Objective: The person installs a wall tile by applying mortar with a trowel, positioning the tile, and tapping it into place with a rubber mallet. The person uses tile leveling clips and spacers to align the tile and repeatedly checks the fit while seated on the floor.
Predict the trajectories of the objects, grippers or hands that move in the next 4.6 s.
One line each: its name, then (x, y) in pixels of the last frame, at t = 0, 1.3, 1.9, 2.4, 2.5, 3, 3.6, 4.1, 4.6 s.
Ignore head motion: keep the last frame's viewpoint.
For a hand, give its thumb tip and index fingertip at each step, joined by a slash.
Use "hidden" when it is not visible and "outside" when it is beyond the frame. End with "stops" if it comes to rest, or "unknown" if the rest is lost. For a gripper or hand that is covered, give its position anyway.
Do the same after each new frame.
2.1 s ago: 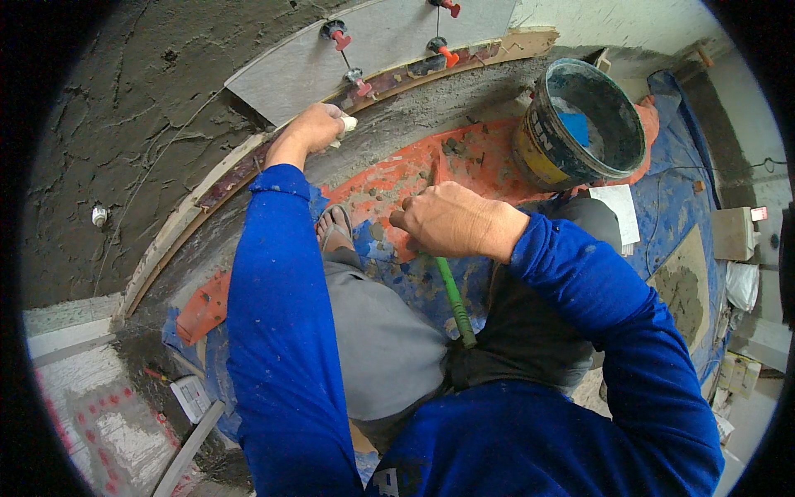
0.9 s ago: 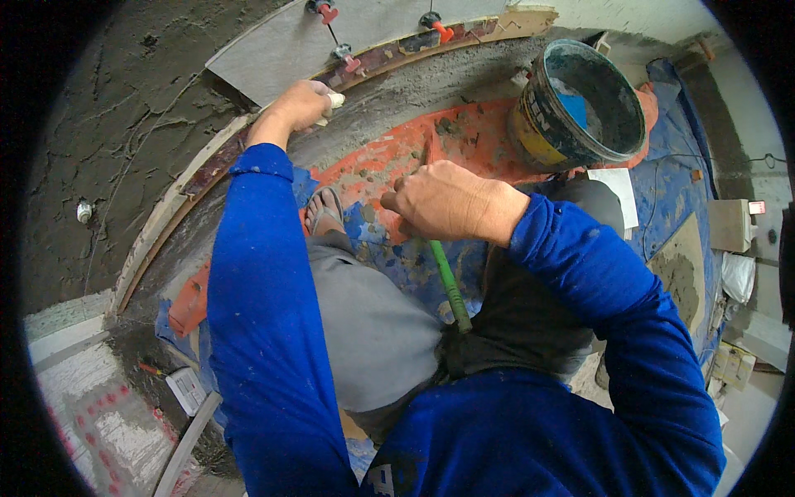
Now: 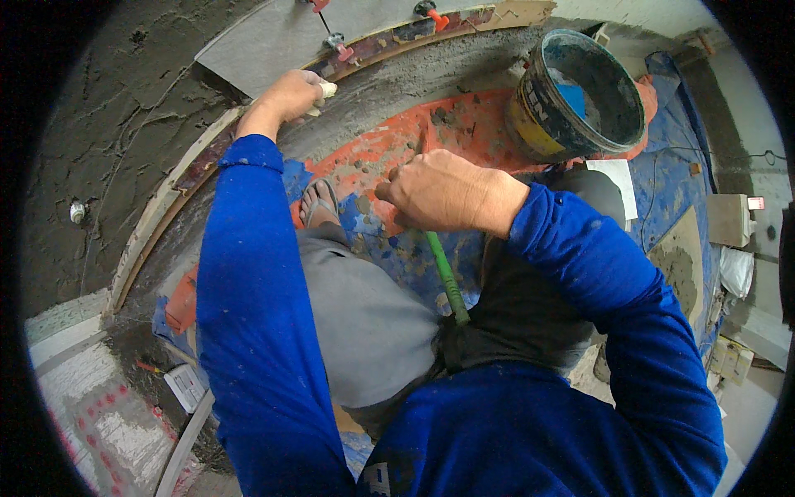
small crumpled white rag: (327, 91) (328, 91) (327, 94) (289, 101) (285, 102) (311, 99) (307, 103) (291, 108) (291, 108)
left hand: (330, 89)/(328, 90) (333, 90)/(328, 93) (328, 96)/(323, 95) (290, 95)/(296, 94) (286, 96)/(293, 95) (312, 97)/(317, 97) (311, 97)/(312, 103) (296, 100)/(300, 101) (294, 99)/(300, 100)
right hand: (407, 219)/(400, 195) (406, 218)/(401, 195) (402, 218)/(399, 196) (381, 192)/(385, 184) (387, 179)/(393, 164) (422, 146)/(424, 122) (409, 161)/(413, 142) (394, 172)/(395, 151) (394, 173)/(396, 159)

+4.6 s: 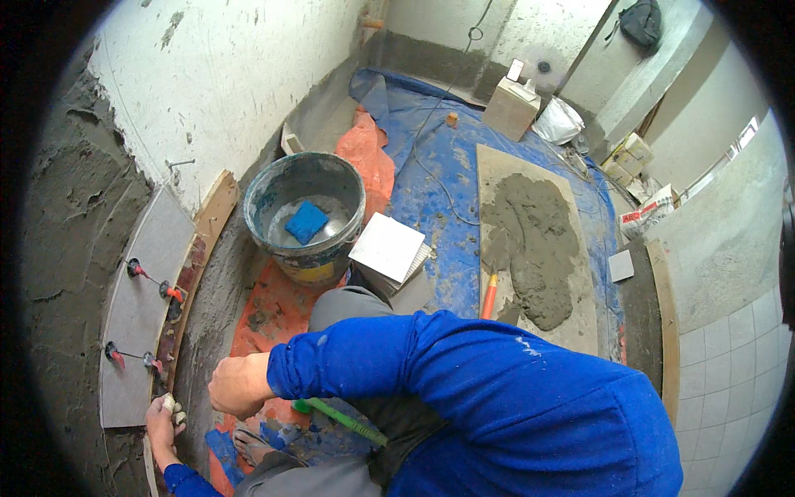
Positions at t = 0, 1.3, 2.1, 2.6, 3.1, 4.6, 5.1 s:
small crumpled white rag: (171, 406) (174, 395) stops
right hand: (246, 411)/(240, 401) (258, 419)/(239, 408) (262, 420)/(246, 407) stops

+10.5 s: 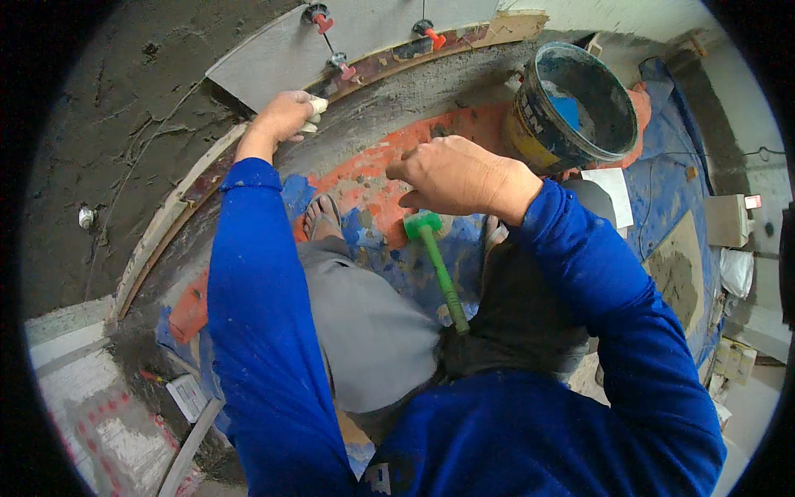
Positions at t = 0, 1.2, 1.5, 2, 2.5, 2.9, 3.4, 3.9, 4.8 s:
right hand: (411, 204)/(401, 176) (410, 215)/(403, 187) (410, 215)/(403, 187) (409, 214)/(404, 190) (408, 226)/(403, 200) stops

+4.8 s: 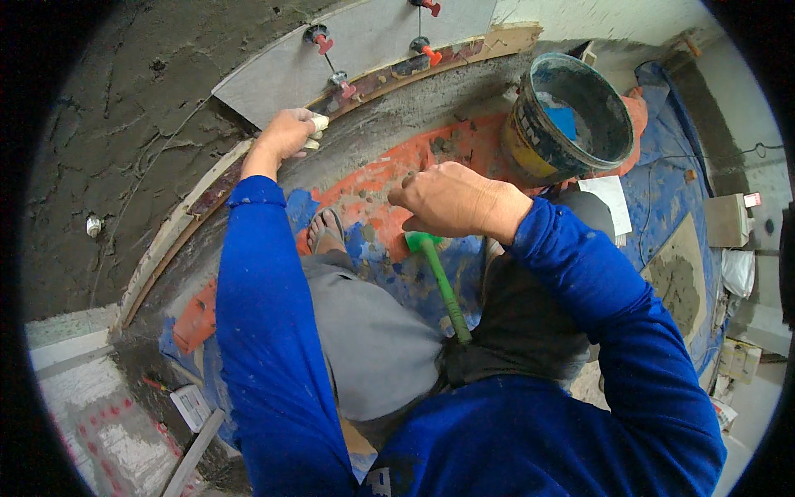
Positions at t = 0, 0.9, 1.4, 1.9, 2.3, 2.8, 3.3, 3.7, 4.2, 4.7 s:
right hand: (411, 227)/(405, 201) (414, 214)/(407, 190) (414, 216)/(404, 188) (412, 217)/(405, 190) (411, 218)/(404, 190) (413, 218)/(401, 190) (414, 219)/(406, 192) (415, 218)/(406, 190) (410, 224)/(402, 200) (413, 241)/(405, 219)

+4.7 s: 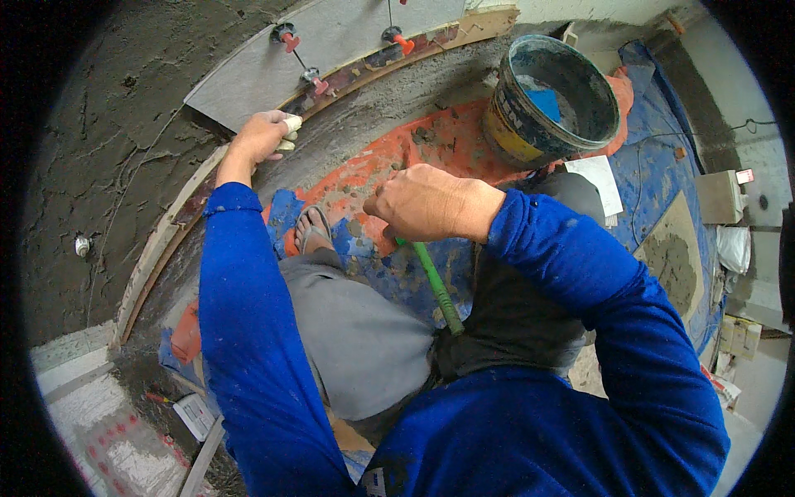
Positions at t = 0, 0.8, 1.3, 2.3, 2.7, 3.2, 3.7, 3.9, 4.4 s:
right hand: (396, 234)/(387, 212) (388, 222)/(379, 195) (388, 222)/(376, 196) (391, 225)/(377, 201) (394, 227)/(383, 202) (395, 230)/(387, 207) (394, 234)/(386, 210) (394, 235)/(388, 210) (393, 226)/(388, 200)

